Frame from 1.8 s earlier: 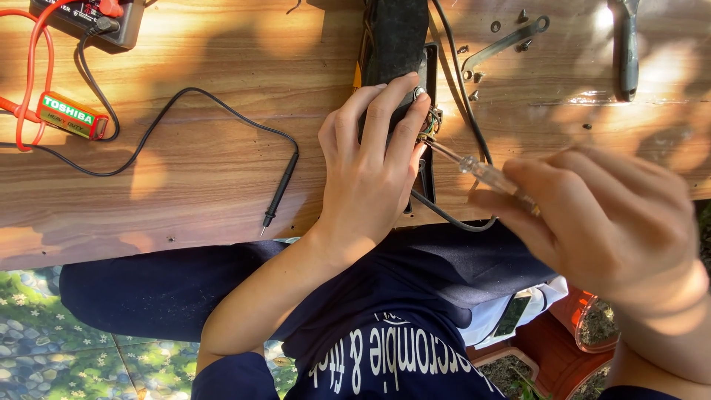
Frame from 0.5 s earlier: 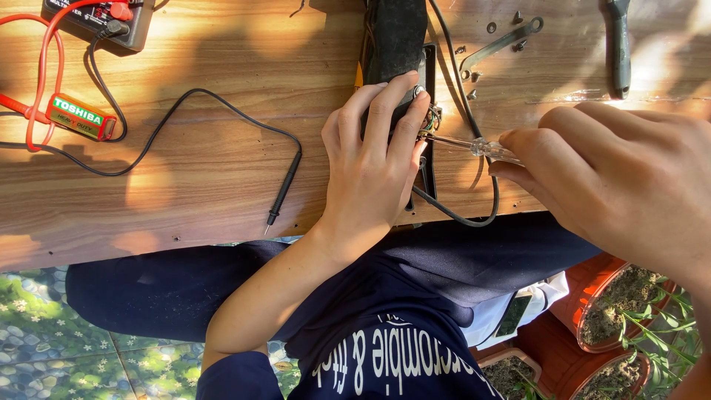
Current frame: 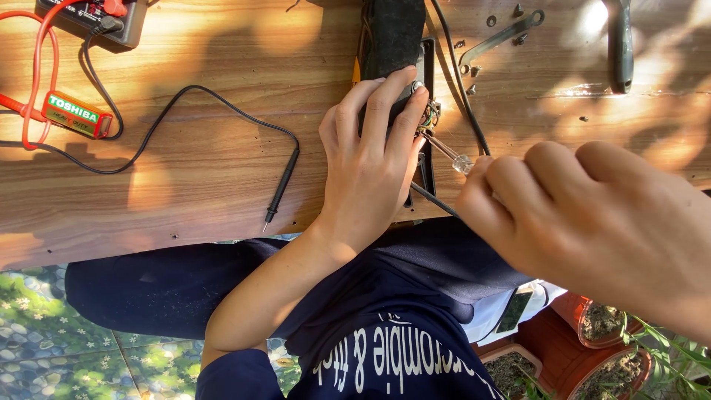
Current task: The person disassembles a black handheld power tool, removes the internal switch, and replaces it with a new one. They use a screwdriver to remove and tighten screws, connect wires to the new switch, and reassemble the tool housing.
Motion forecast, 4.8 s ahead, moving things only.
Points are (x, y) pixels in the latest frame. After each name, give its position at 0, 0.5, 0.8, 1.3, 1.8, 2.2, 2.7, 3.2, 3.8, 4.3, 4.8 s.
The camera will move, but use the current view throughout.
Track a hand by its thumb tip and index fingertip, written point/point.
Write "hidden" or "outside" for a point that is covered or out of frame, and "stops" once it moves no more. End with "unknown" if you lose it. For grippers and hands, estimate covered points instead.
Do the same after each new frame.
clear-handled screwdriver: (461, 163) (449, 152) (444, 146) (443, 149) (609, 78) (559, 81) (552, 85) stops
long black plastic housing: (391, 50) (392, 53) (390, 55) (389, 57) (399, 42) (415, 33) (381, 36) (363, 41) (373, 26) (363, 26) (363, 23)
black cover plate with wired switch: (427, 117) (428, 120) (425, 121) (427, 125) (433, 122) (445, 128) (393, 130) (380, 139) (417, 125) (419, 126) (422, 131)
left hand: (409, 126)/(423, 95) (412, 122)/(423, 96) (401, 110)/(421, 95) (408, 112)/(423, 101) (419, 148)/(438, 100) (409, 106)/(456, 77) (393, 155)/(391, 81) (360, 160)/(385, 102) (431, 204)/(412, 99) (443, 206)/(431, 91) (442, 203)/(432, 97)
right hand: (508, 156)/(515, 184) (517, 166)/(505, 195) (538, 163)/(530, 200) (532, 177)/(513, 203) (607, 111)/(616, 107) (563, 96)/(585, 81) (502, 136)/(486, 111) (401, 128)/(390, 142) (438, 131)/(427, 138) (441, 124)/(425, 154) (440, 134)/(426, 164)

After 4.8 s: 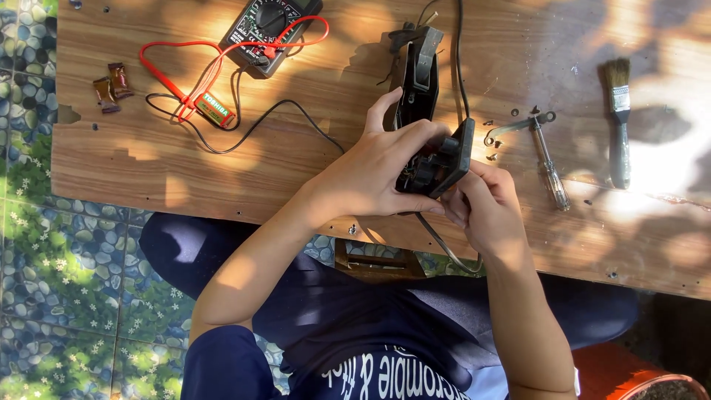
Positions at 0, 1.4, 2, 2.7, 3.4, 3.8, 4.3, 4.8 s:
long black plastic housing: (418, 87) (405, 94) (405, 95) (400, 89) (405, 89) (405, 87) (401, 86) (415, 96)
left hand: (448, 218)/(453, 139) (433, 208)/(434, 142) (438, 220)/(445, 149) (432, 211)/(437, 141) (431, 200)/(439, 131) (434, 204)/(440, 133) (433, 209)/(441, 136) (444, 211)/(446, 149)
right hand: (457, 175)/(442, 194) (447, 175)/(450, 178) (459, 183)/(450, 202) (447, 175)/(451, 167) (449, 177)/(454, 174) (454, 175)/(466, 184) (461, 163)/(456, 206) (451, 179)/(461, 209)

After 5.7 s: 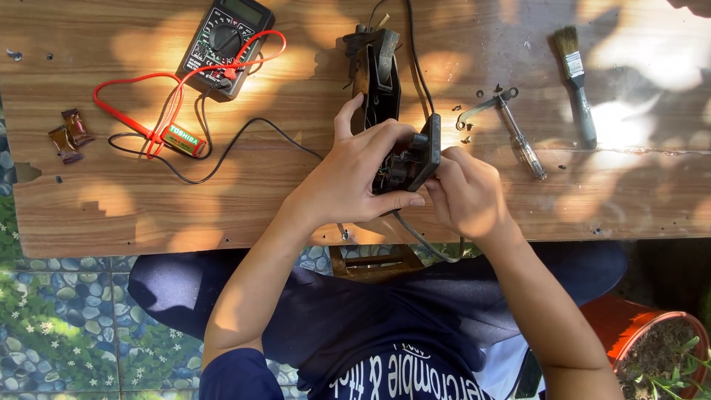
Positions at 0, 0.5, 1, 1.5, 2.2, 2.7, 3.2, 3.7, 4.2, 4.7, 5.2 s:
long black plastic housing: (380, 91) (381, 95) (378, 95) (380, 94) (382, 96) (382, 98) (382, 97) (381, 99) (384, 113) (384, 115) (382, 109)
black cover plate with wired switch: (416, 160) (411, 164) (406, 162) (408, 161) (413, 163) (416, 164) (418, 160) (430, 150) (423, 154) (420, 150) (414, 146)
left hand: (425, 201)/(414, 143) (425, 207)/(414, 146) (422, 203)/(414, 148) (421, 206)/(409, 152) (425, 207)/(412, 149) (425, 208)/(417, 148) (429, 206)/(415, 145) (434, 202)/(415, 127) (410, 186)/(390, 127) (398, 181)/(390, 136) (379, 172)/(370, 135)
right hand: (432, 174)/(436, 173) (429, 162)/(431, 185) (425, 175)/(433, 181) (421, 178)/(427, 171) (430, 175)/(434, 183) (430, 175)/(440, 183) (441, 176)/(442, 172) (442, 159)/(423, 147) (438, 146)/(428, 133) (434, 134)/(444, 102) (533, 119)/(536, 108)

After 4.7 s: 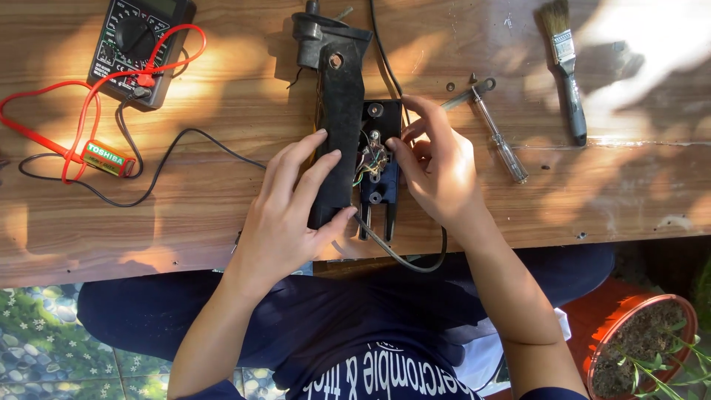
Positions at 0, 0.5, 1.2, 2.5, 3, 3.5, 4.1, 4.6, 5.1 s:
clear-handled screwdriver: (498, 137) (498, 137) (516, 118) (611, 144) (586, 160) (509, 166) (508, 173) (503, 180) (416, 155)
small metal screw: (437, 141) (437, 141) (437, 141) hidden (449, 140) (360, 198) hidden hidden hidden
left hand: (351, 203)/(335, 155) (322, 201)/(306, 159) (301, 180)/(293, 159) (411, 115)/(419, 154) (449, 144)/(443, 142) (357, 199)/(354, 197) (344, 182)/(347, 196) (350, 203)/(299, 146) (347, 197)/(309, 144)
right hand: (395, 142)/(404, 105) (509, 123)/(513, 109) (516, 126)/(523, 114) (626, 175)/(608, 147) (616, 176)/(579, 163) (537, 174)/(523, 176) (538, 181)/(522, 181) (489, 205)/(481, 194) (374, 189)/(408, 181)

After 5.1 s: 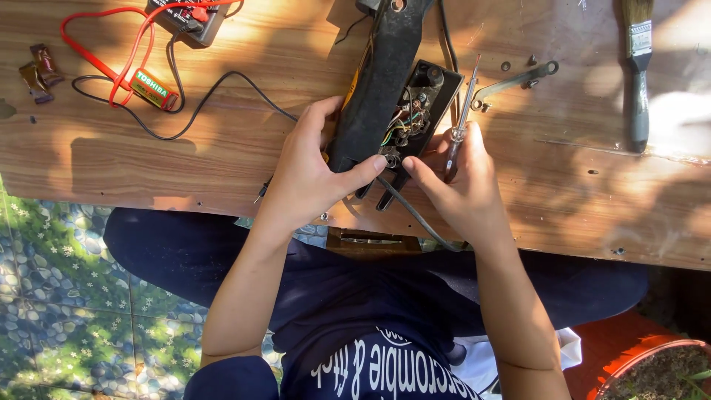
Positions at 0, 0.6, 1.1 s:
long black plastic housing: (374, 83) (389, 87) (379, 89)
right hand: (408, 160)/(445, 158) (456, 144)/(473, 142) (417, 151)/(453, 156)

